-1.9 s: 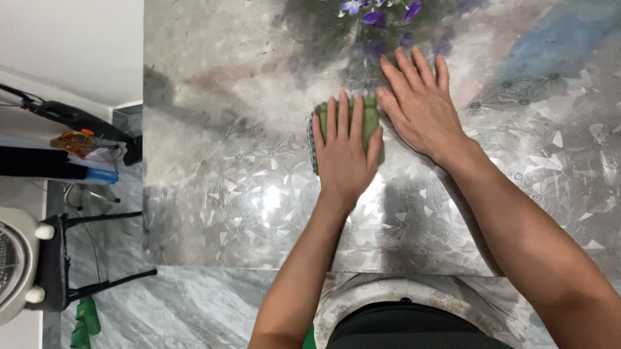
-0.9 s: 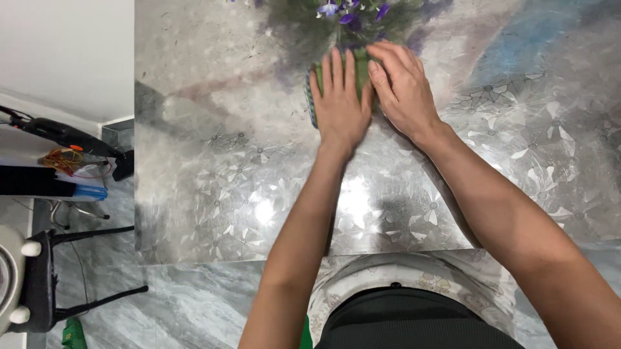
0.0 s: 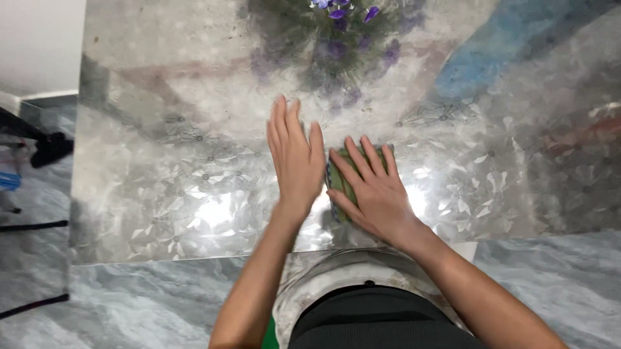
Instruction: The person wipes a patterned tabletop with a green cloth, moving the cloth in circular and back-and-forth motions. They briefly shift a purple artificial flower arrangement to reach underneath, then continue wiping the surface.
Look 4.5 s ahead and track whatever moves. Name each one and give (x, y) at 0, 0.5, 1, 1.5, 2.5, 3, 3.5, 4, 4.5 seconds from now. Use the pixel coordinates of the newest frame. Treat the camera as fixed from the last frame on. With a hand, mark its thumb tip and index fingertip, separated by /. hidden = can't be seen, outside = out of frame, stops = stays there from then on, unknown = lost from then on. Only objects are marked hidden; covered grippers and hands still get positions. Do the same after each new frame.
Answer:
green folded cloth: (360, 182) (310, 80) (303, 38) (330, 136) (338, 98) (340, 30) (357, 108) (392, 195) (388, 113)
left hand: (317, 124)/(299, 101) (272, 84)/(247, 62) (270, 84)/(244, 62) (269, 81)/(243, 60) (267, 88)/(240, 66) (269, 87)/(243, 65) stops
right hand: (328, 192)/(329, 150) (285, 81)/(289, 45) (278, 40)/(289, 7) (303, 142)/(309, 101) (312, 100)/(324, 62) (318, 32)/outside (328, 112)/(341, 73) (360, 202)/(375, 158) (358, 114)/(376, 76)

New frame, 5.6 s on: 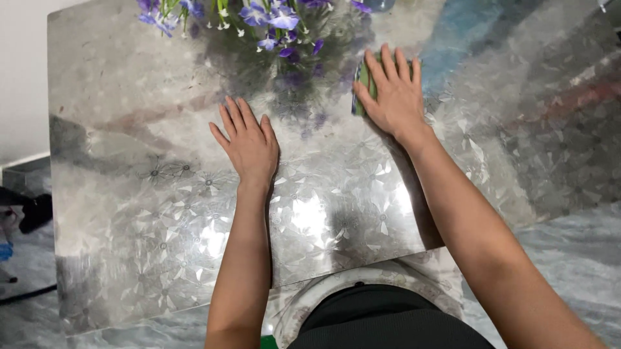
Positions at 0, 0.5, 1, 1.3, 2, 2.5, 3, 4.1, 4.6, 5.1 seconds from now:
green folded cloth: (385, 87) (434, 186) (429, 134) (417, 82) (422, 75) (449, 185) (452, 160) (498, 94) (430, 139) (393, 73)
left hand: (265, 119)/(239, 100) (270, 113)/(247, 97) (272, 115)/(249, 96) (276, 116)/(254, 96) (278, 115)/(255, 97) (277, 113)/(254, 95) (278, 114)/(255, 94) (276, 118)/(253, 99) stops
right hand: (356, 84)/(369, 51) (398, 187)/(410, 147) (395, 135)/(409, 103) (390, 73)/(405, 46) (395, 70)/(410, 40) (416, 184)/(430, 148) (419, 158)/(431, 124) (475, 80)/(497, 58) (397, 132)/(413, 102) (363, 66)/(372, 34)

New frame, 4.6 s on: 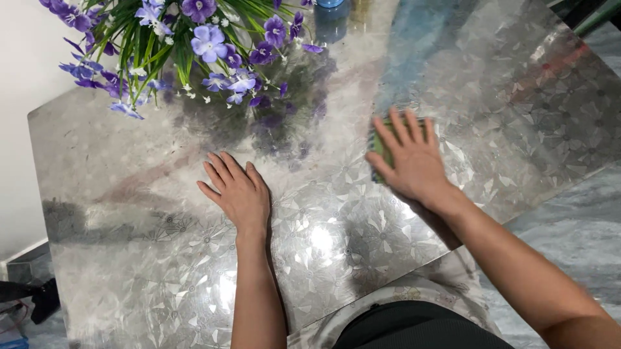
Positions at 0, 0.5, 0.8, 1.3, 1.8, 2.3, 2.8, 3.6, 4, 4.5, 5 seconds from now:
green folded cloth: (400, 150) (350, 96) (375, 54) (419, 41) (288, 98) (294, 114) (397, 48) (436, 40) (344, 88) (306, 132) (373, 90)
right hand: (365, 153)/(375, 119) (318, 97)/(321, 64) (345, 55)/(354, 27) (395, 31)/(417, 6) (314, 87)/(286, 69) (263, 128)/(263, 99) (369, 49)/(374, 21) (413, 28)/(436, 7) (309, 87)/(324, 55) (282, 143)/(278, 111) (345, 96)/(345, 64)

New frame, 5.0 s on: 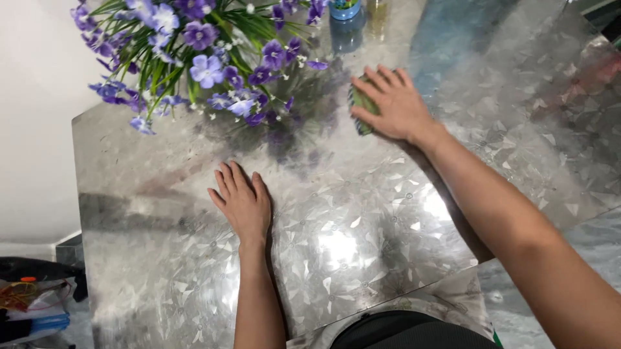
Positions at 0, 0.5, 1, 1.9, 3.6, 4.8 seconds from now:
green folded cloth: (379, 104) (487, 35) (520, 23) (339, 132) hidden (434, 102)
right hand: (350, 110)/(351, 78) (456, 30)/(472, 5) (496, 9)/outside (305, 139)/(315, 109) unknown

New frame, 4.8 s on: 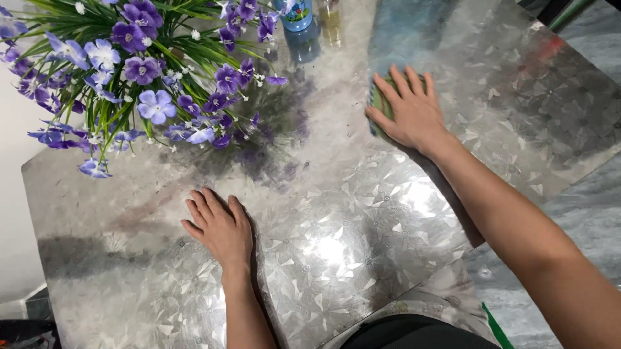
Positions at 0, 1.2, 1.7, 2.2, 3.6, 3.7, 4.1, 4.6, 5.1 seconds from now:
green folded cloth: (400, 105) (363, 105) (368, 117) (337, 67) (362, 140) (348, 122) (326, 81) (381, 145) (440, 196)
right hand: (369, 111)/(376, 77) (379, 53)/(364, 38) (334, 115)/(334, 84) (307, 58)/(317, 30) (326, 135)/(331, 99) (314, 115)/(321, 79) (294, 73)/(304, 42) (347, 139)/(355, 100) (400, 184)/(408, 140)

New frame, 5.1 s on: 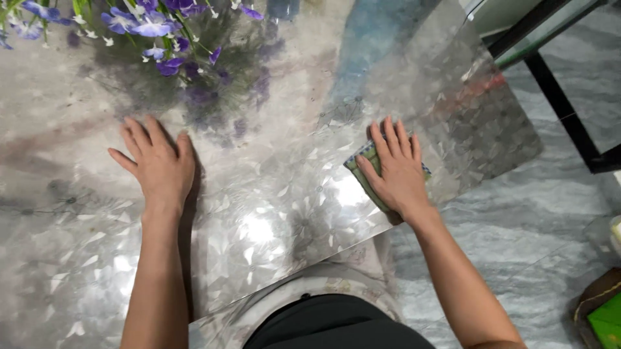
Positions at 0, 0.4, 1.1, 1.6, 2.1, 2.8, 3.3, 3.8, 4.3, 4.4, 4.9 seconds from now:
green folded cloth: (386, 175) (330, 99) (308, 42) (337, 130) (382, 189) (350, 63) (356, 41) (394, 122) (428, 168) (428, 150) (434, 71)
left hand: (185, 137)/(151, 117) (224, 115)/(183, 97) (221, 115)/(183, 98) (219, 114)/(185, 98) (222, 114)/(187, 96) (220, 113)/(186, 95) (231, 112)/(197, 92) (251, 110)/(221, 88) (260, 114)/(230, 92) (260, 115)/(230, 93) (263, 118)/(235, 96)
right hand: (356, 159)/(370, 122) (302, 81)/(317, 51) (279, 25)/outside (307, 112)/(324, 81) (355, 168)/(372, 137) (323, 45)/(344, 22) (333, 20)/outside (377, 106)/(400, 84) (410, 158)/(435, 131) (410, 138)/(435, 113) (419, 53)/(446, 44)

